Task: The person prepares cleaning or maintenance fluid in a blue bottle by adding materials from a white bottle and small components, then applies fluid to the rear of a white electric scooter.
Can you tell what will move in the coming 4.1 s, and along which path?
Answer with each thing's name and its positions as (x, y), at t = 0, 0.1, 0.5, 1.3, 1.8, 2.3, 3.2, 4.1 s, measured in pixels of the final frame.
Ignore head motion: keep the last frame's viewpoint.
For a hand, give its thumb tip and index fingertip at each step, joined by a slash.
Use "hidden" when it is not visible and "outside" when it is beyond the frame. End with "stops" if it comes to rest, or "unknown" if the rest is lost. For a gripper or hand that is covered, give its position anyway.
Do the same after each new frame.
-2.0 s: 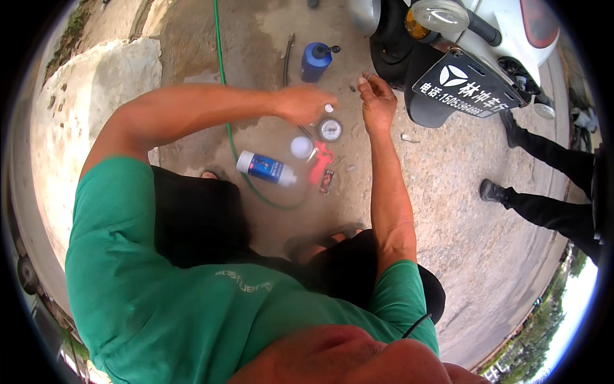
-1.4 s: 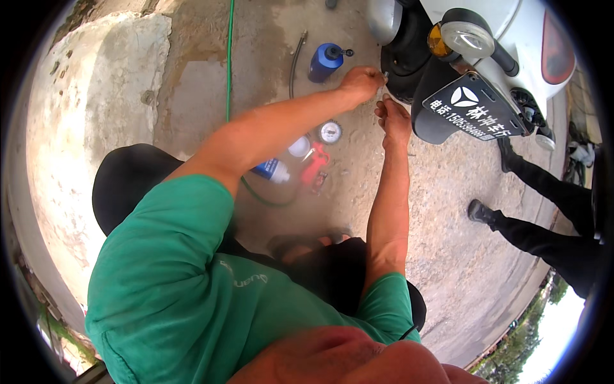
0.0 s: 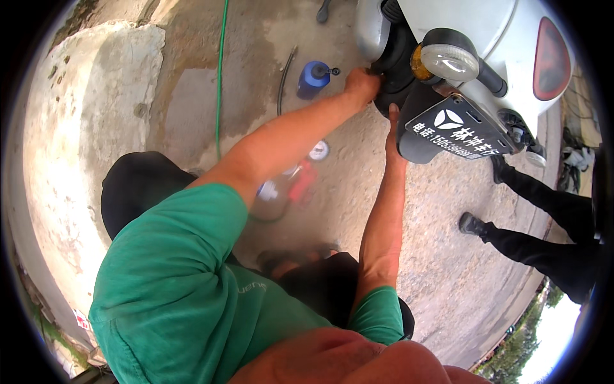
right hand: (391, 104)/(411, 99) (388, 106)/(408, 101) (386, 109)/(405, 103) (388, 109)/(405, 104) (385, 110)/(407, 105) (386, 109)/(403, 107) stops

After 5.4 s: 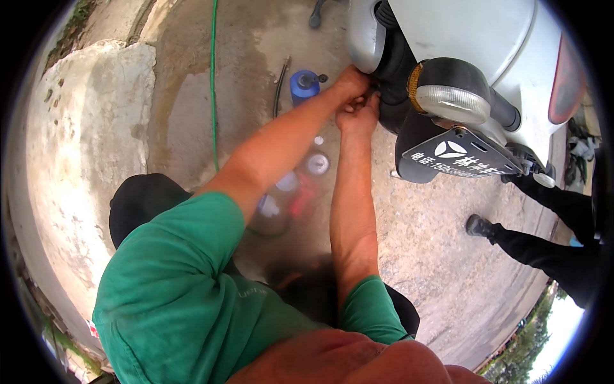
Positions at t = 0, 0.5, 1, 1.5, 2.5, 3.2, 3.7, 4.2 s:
blue squeeze bottle: (304, 87) (304, 87) (304, 87) (304, 87) (304, 87) (316, 107) (314, 106) (311, 105)
left hand: (375, 80)/(372, 81) (374, 80)/(371, 80) (373, 78)/(369, 81) (377, 78)/(373, 81) (298, 120)/(283, 100) (319, 123)/(320, 100) (323, 116)/(322, 97) (320, 113)/(320, 97)

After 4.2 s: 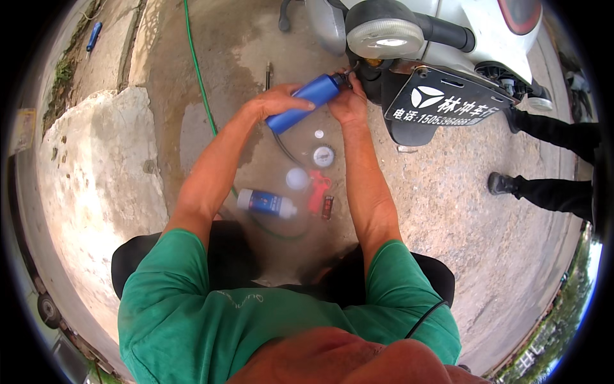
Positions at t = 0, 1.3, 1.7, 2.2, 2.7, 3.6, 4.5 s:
blue squeeze bottle: (305, 103) (306, 102) (306, 101) (311, 105) (319, 110) (341, 113) (338, 113)
left hand: (314, 107)/(311, 93) (313, 106)/(309, 94) (316, 103)/(307, 95) (323, 104)/(312, 99) (331, 107)/(320, 108) (351, 117)/(339, 129) (347, 120)/(331, 123)
right hand: (352, 74)/(347, 70) (350, 75)/(347, 71) (350, 75)/(346, 71) (355, 70)/(346, 71) (356, 76)/(343, 77) (348, 95)/(333, 108) (346, 106)/(338, 125)

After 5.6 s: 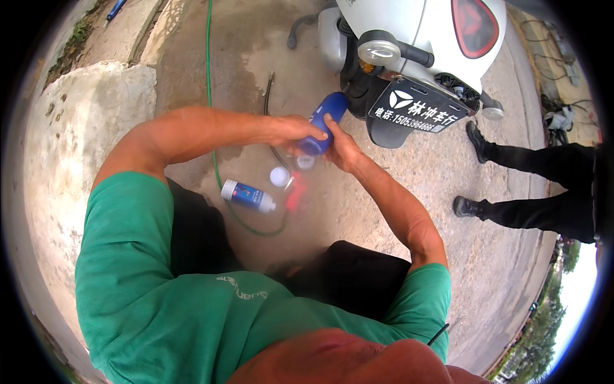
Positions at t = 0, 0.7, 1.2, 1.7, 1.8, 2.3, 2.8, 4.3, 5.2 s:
right hand: (328, 114)/(313, 130) (327, 116)/(316, 133) (331, 122)/(318, 145) (342, 159)/(349, 166) (333, 164)/(341, 169) (374, 223)/(337, 122) (359, 234)/(330, 109) (361, 246)/(359, 245) (333, 126)/(321, 139)

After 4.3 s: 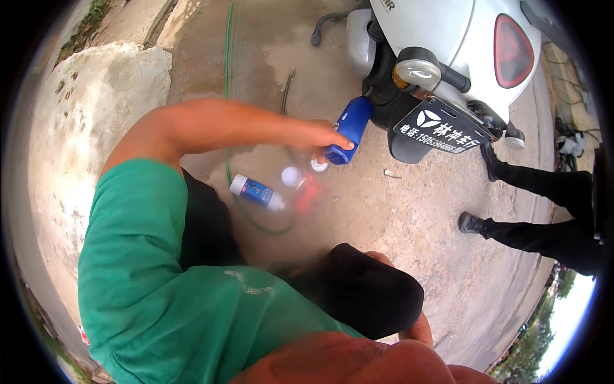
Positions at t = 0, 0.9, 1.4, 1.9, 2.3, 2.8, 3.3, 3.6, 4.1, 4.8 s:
right hand: (365, 254)/(363, 252) (355, 132)/(340, 143) (355, 131)/(339, 142) (357, 129)/(340, 139) (359, 120)/(341, 132) (357, 120)/(341, 134) (356, 122)/(341, 137) (356, 121)/(340, 136) (357, 122)/(340, 134) (351, 124)/(338, 139)

